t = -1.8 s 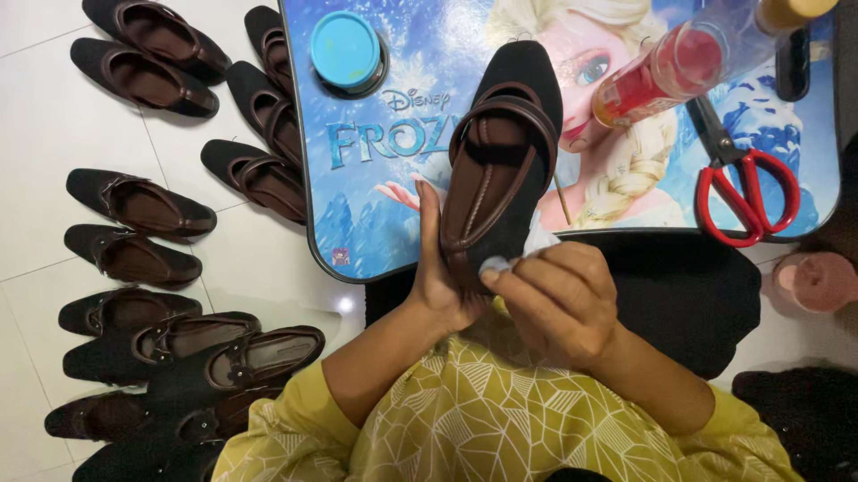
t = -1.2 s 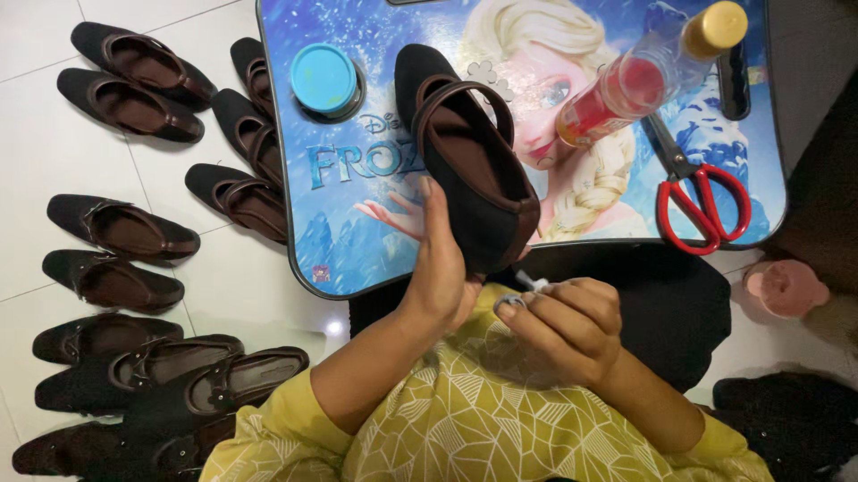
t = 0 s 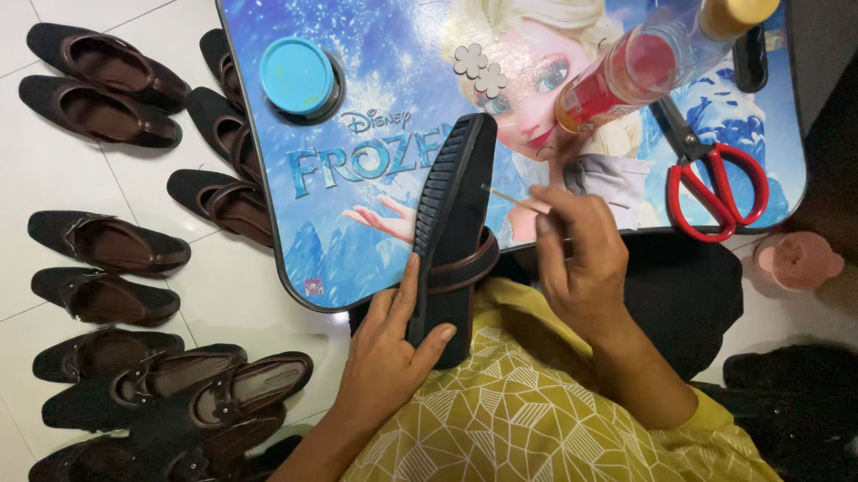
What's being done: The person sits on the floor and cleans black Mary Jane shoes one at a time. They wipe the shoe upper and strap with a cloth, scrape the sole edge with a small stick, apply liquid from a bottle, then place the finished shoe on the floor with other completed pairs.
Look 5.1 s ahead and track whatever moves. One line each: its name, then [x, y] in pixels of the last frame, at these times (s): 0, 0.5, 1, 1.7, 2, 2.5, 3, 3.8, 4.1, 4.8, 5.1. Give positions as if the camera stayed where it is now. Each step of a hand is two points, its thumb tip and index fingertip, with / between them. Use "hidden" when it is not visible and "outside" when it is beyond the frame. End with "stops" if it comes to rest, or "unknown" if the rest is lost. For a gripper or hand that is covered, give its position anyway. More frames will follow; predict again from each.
thin wooden stick: [517, 201] [495, 203] [501, 201] [491, 211] [492, 210] [490, 219] [495, 208] [492, 208] [498, 205] [518, 186] [515, 192]
left hand: [449, 329]/[410, 256] [449, 329]/[408, 256] [450, 329]/[409, 257] [449, 328]/[408, 256] [449, 329]/[409, 256] [449, 329]/[409, 256] [449, 327]/[408, 257] [440, 328]/[401, 256] [436, 327]/[401, 255] stops
right hand: [544, 219]/[542, 194] [516, 225]/[511, 202] [520, 221]/[514, 204] [508, 231]/[506, 215] [515, 228]/[506, 213] [499, 243]/[502, 219] [513, 223]/[512, 211] [501, 222]/[494, 209] [501, 224]/[496, 209] [511, 209]/[506, 193] [509, 213]/[502, 198]

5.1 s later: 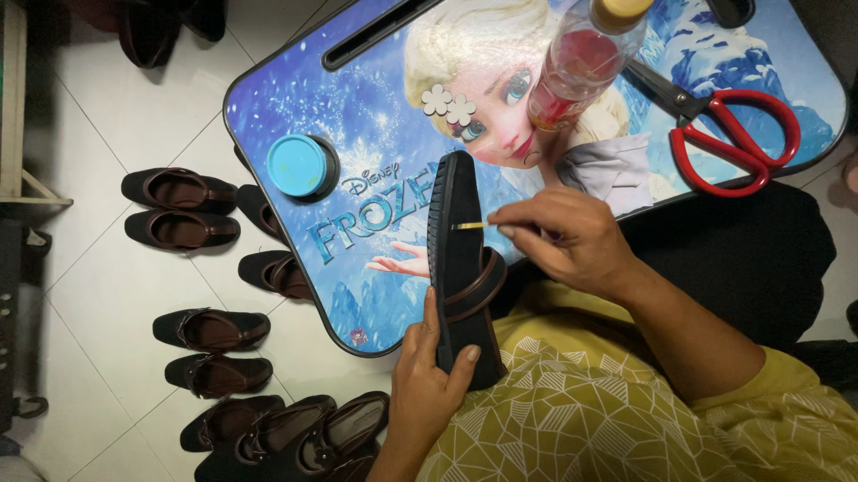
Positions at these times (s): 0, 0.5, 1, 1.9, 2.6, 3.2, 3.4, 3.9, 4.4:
black Mary Jane shoe: [463, 270] [463, 270] [463, 270] [462, 271] [463, 271] [404, 290] [404, 297] [405, 300] [408, 290]
small grey-white cloth: [606, 170] [606, 170] [606, 170] [606, 170] [606, 170] [594, 175] [598, 168] [553, 175] [619, 166]
thin wooden stick: [480, 225] [482, 219] [482, 221] [482, 248] [481, 230] [534, 159] stops
left hand: [474, 348]/[427, 289] [475, 349]/[427, 290] [476, 349]/[428, 290] [475, 349]/[426, 290] [476, 349]/[427, 288] [375, 359]/[432, 368] [398, 361]/[422, 384] [400, 359]/[425, 388] [370, 352]/[439, 327]
right hand: [511, 227]/[499, 216] [512, 222]/[502, 211] [511, 226]/[503, 213] [507, 249]/[496, 242] [508, 235]/[500, 222] [563, 180]/[562, 157] [566, 215]/[570, 176] [555, 180]/[550, 164] [653, 129]/[641, 112]

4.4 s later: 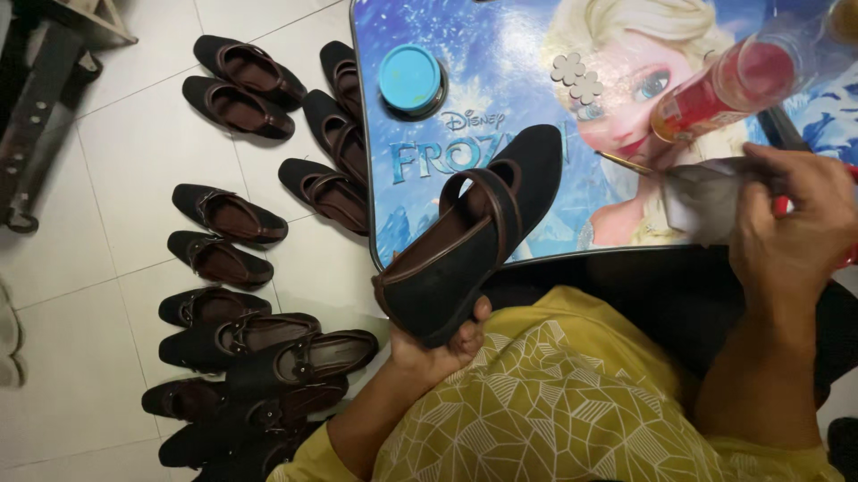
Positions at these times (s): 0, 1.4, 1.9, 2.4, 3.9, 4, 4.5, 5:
black Mary Jane shoe: [472, 234] [505, 180] [505, 180] [505, 180] [542, 257] [539, 256] [544, 255] [534, 280]
small grey-white cloth: [706, 198] [715, 205] [705, 204] [698, 203] [654, 249] [656, 230] [630, 230] [600, 205]
left hand: [400, 284]/[471, 286] [645, 392]/[646, 369] unknown
right hand: [761, 173]/[760, 152] [726, 215]/[735, 190] [714, 210]/[727, 188] [717, 209]/[731, 192] [659, 231]/[662, 205] [663, 226]/[676, 188] [582, 218]/[582, 204] [570, 194]/[571, 186]

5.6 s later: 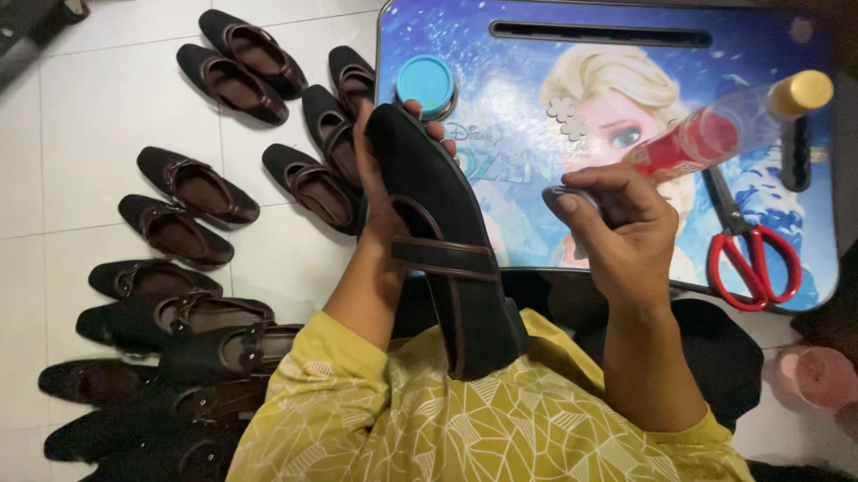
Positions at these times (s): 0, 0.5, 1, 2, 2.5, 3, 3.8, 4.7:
black Mary Jane shoe: [442, 241] [445, 260] [439, 214] [421, 139] [235, 175] [195, 117] [200, 128] [200, 128]
black Mary Jane shoe: [314, 187] [314, 187] [314, 187] [314, 187] [314, 187] [314, 187] [310, 185] [372, 200]
small grey-white cloth: [566, 199] [513, 290] [537, 263] [585, 211] [531, 224] [542, 240] [540, 244] [602, 252]
left hand: [365, 104]/[420, 110] [372, 126]/[425, 127] [352, 106]/[409, 115] [428, 165]/[379, 132] [215, 169]/[238, 161] [197, 124]/[206, 148] [342, 183]/[336, 187] [366, 233]/[349, 185]
right hand: [566, 203]/[573, 186] [519, 296]/[519, 290] [527, 361]/[519, 352] [592, 199]/[599, 196] [536, 220]/[541, 215] [547, 238]/[552, 236] [538, 242]/[552, 229] [630, 234]/[610, 221]

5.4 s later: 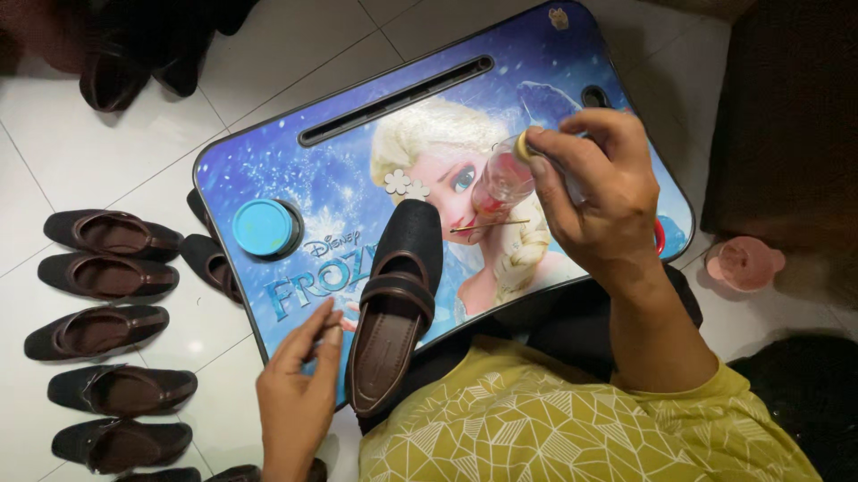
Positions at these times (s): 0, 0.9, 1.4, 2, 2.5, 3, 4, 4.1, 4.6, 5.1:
black Mary Jane shoe: [395, 305] [414, 311] [410, 301] [408, 296] [400, 293] [404, 294] [395, 268] [390, 265] [399, 283] [403, 287]
small grey-white cloth: hidden [679, 169] hidden hidden hidden [408, 284] [409, 379] [409, 389] [425, 313] [407, 312]
plastic bottle with red label and yellow cap: [507, 178] [583, 152] [551, 144] stops
left hand: [339, 335]/[332, 303] [394, 333]/[377, 306] [413, 346]/[396, 285] [405, 344]/[390, 282] [399, 337]/[379, 278] [402, 343]/[372, 278] [369, 298]/[373, 269] [372, 296]/[374, 266] [380, 298]/[388, 272] [384, 307]/[379, 278]
right hand: [535, 160]/[543, 135] [642, 146]/[671, 132] [565, 206]/[567, 188] [435, 259]/[433, 249] [430, 268]/[426, 256] [427, 274]/[421, 262] [435, 347]/[418, 336] [432, 381]/[414, 372] [418, 378]/[399, 332] [424, 328]/[404, 296]

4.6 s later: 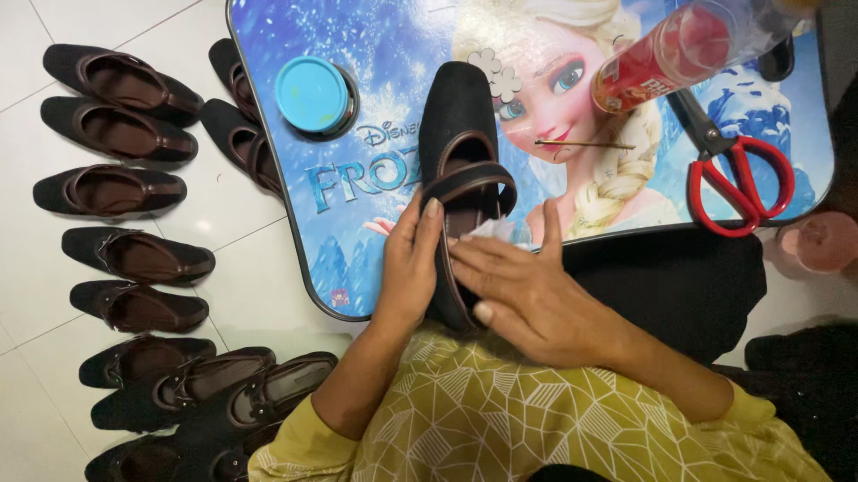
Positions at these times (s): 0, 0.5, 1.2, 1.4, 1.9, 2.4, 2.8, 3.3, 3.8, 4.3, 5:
black Mary Jane shoe: [464, 194] [470, 201] [473, 198] [482, 196] [467, 189] [458, 186] [457, 184] [447, 188] [416, 216] [407, 217] [417, 229]
small grey-white cloth: [491, 234] [469, 228] [475, 229] [476, 229] [480, 230] [518, 226] [554, 222] [607, 217] [510, 202] [438, 222] [513, 134]
left hand: [437, 208]/[446, 180] [442, 219]/[435, 184] [455, 221]/[434, 177] [459, 225]/[434, 174] [433, 208]/[420, 171] [497, 310]/[406, 232] [497, 306]/[417, 226] [456, 307]/[395, 230] [346, 303]/[373, 240] [320, 291]/[365, 245] [362, 313]/[365, 240]
right hand: [472, 303]/[455, 249] [487, 250]/[467, 210] [466, 220]/[458, 195] [455, 213]/[464, 186] [483, 285]/[465, 251] [457, 235]/[438, 228] [483, 292]/[483, 300] [656, 202]/[639, 208] [499, 216]/[502, 186] [460, 232]/[443, 215] [514, 177]/[499, 152]

